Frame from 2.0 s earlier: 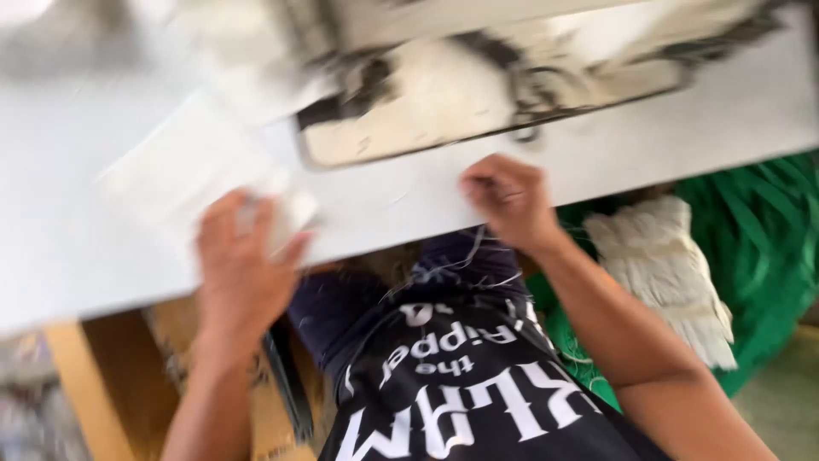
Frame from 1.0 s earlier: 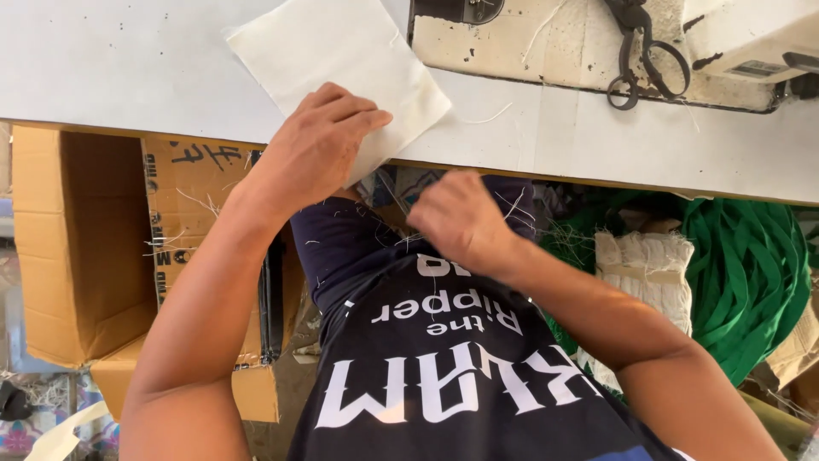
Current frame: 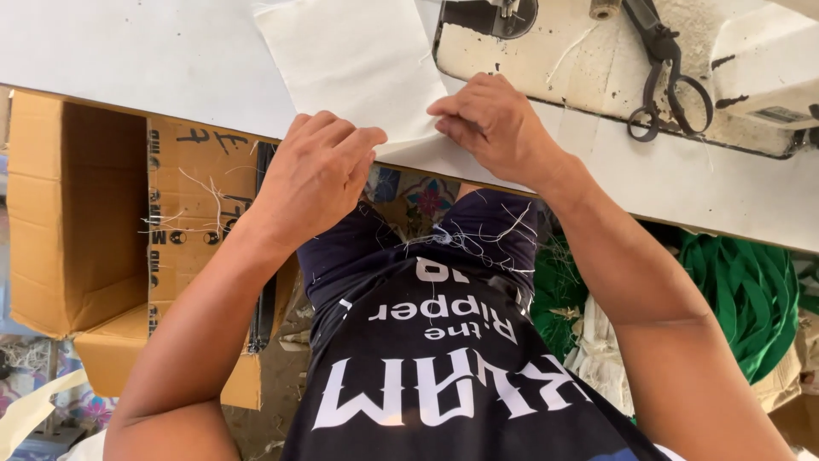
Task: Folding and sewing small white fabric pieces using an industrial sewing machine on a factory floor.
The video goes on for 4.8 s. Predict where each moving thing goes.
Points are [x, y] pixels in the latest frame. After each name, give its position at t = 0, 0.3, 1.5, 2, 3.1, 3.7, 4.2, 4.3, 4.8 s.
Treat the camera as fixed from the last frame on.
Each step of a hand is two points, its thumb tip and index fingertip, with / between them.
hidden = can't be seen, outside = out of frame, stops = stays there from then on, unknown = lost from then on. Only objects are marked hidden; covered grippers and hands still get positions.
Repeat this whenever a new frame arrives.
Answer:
white fabric square: [352, 70] [348, 68] [349, 69] [350, 71] [351, 62] [389, 85] [414, 75] [414, 69] [415, 65]
left hand: [366, 150]/[379, 143] [365, 149]/[376, 150] [359, 147]/[352, 142] [362, 152]/[345, 151] [343, 144]/[399, 104] [460, 142]/[446, 134] [490, 98]/[497, 51] [493, 90]/[491, 54] [490, 88]/[488, 55]
right hand: [437, 123]/[431, 112] [433, 127]/[426, 117] [428, 125]/[431, 124] [433, 119]/[445, 119] [424, 126]/[466, 95] [481, 63]/[529, 34] [489, 96]/[501, 42] [489, 88]/[504, 42] [491, 88]/[502, 39]

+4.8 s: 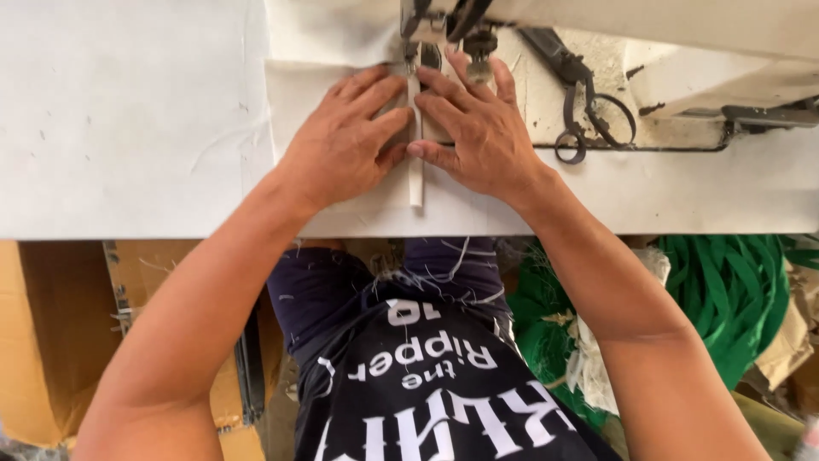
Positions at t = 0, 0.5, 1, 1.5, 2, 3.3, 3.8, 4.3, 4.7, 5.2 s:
white fabric square: [343, 134] [344, 126] [347, 123] [347, 122] [352, 129] [346, 31] [346, 31] hidden hidden hidden
left hand: [415, 148]/[407, 116] [411, 140]/[414, 112] [401, 188]/[417, 167] [395, 198]/[414, 187] [379, 225]/[421, 186] unknown
right hand: [412, 154]/[420, 97] [437, 169]/[426, 116] [425, 218]/[422, 160] [426, 245]/[419, 177] [420, 248]/[421, 185] [574, 72]/[563, 96] [568, 49]/[568, 55] [412, 232]/[398, 207] [382, 216]/[380, 200] [376, 212]/[369, 201]

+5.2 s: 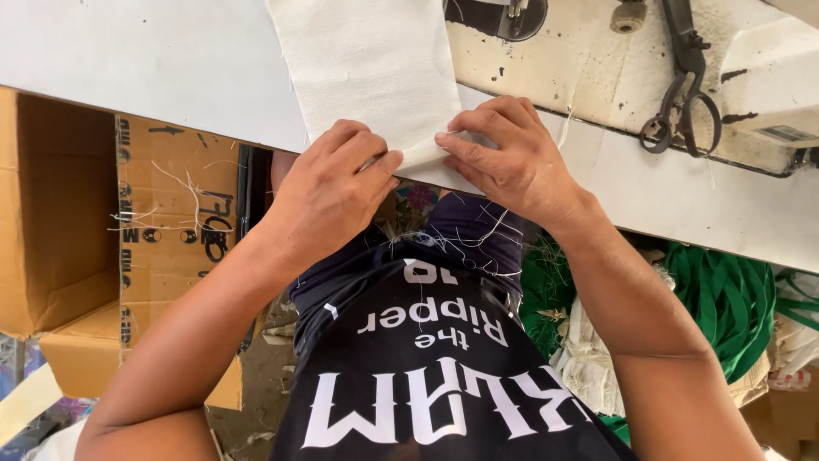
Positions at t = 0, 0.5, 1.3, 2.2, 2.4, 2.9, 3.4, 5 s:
white fabric square: [369, 72] [369, 80] [356, 85] [397, 117] [400, 105] [407, 85] [414, 74] hidden
left hand: [395, 171]/[396, 161] [387, 167]/[367, 172] [381, 159]/[330, 166] [470, 143]/[482, 115] [480, 124]/[488, 90] [474, 103]/[490, 65] unknown
right hand: [442, 153]/[439, 138] [444, 153]/[451, 145] [441, 136]/[465, 139] [506, 102]/[530, 76] [490, 112]/[511, 69] [502, 86]/[518, 43] [511, 82]/[525, 60] [520, 68]/[533, 3]

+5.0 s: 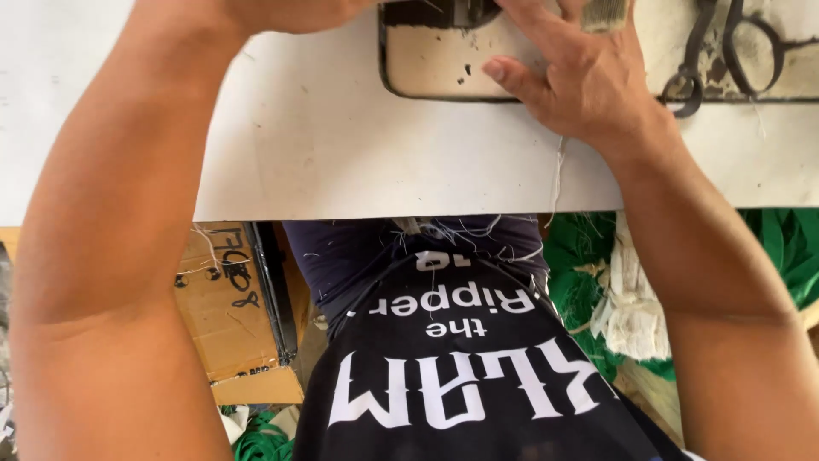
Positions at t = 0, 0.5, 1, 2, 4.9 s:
white fabric square: hidden hidden outside [334, 167] [379, 114]
right hand: [492, 69]/outside outside/[670, 19] outside [422, 210]/[418, 214] [469, 96]/[482, 63]

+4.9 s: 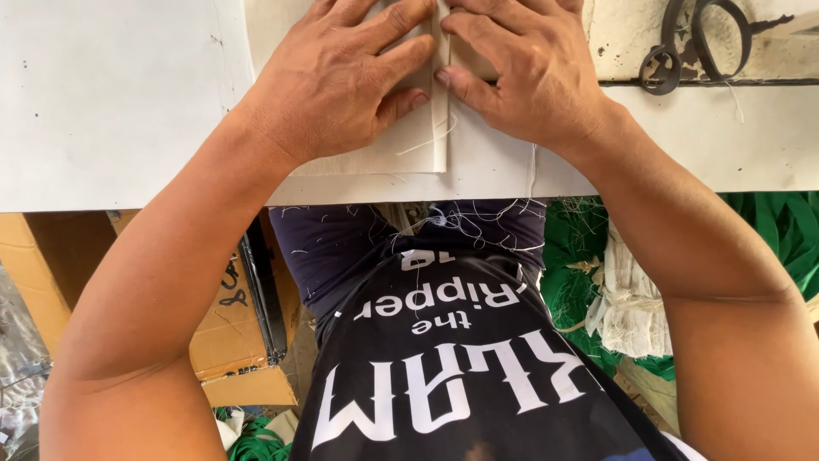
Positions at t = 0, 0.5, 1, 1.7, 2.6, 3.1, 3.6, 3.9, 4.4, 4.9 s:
white fabric square: [348, 79] [352, 75] [357, 70] [348, 57] outside outside outside hidden hidden hidden

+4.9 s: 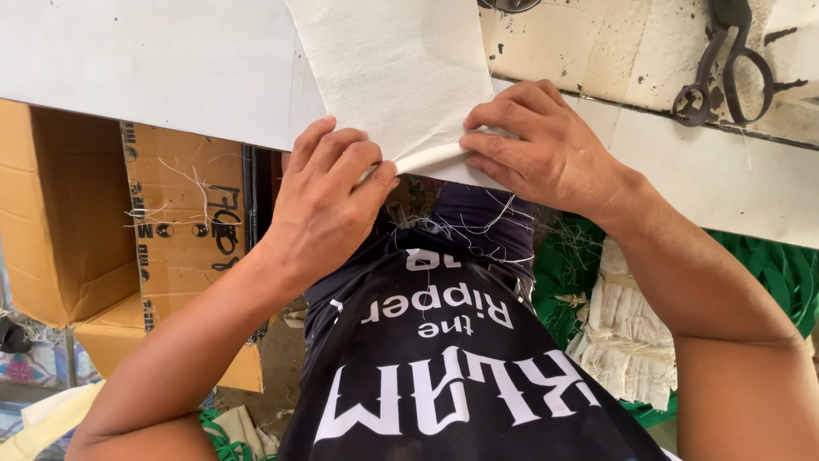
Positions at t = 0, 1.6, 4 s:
white fabric square: [394, 74] [397, 87] [416, 44]
left hand: [391, 165]/[385, 166] [479, 102]/[495, 76] [452, 82]/[486, 71]

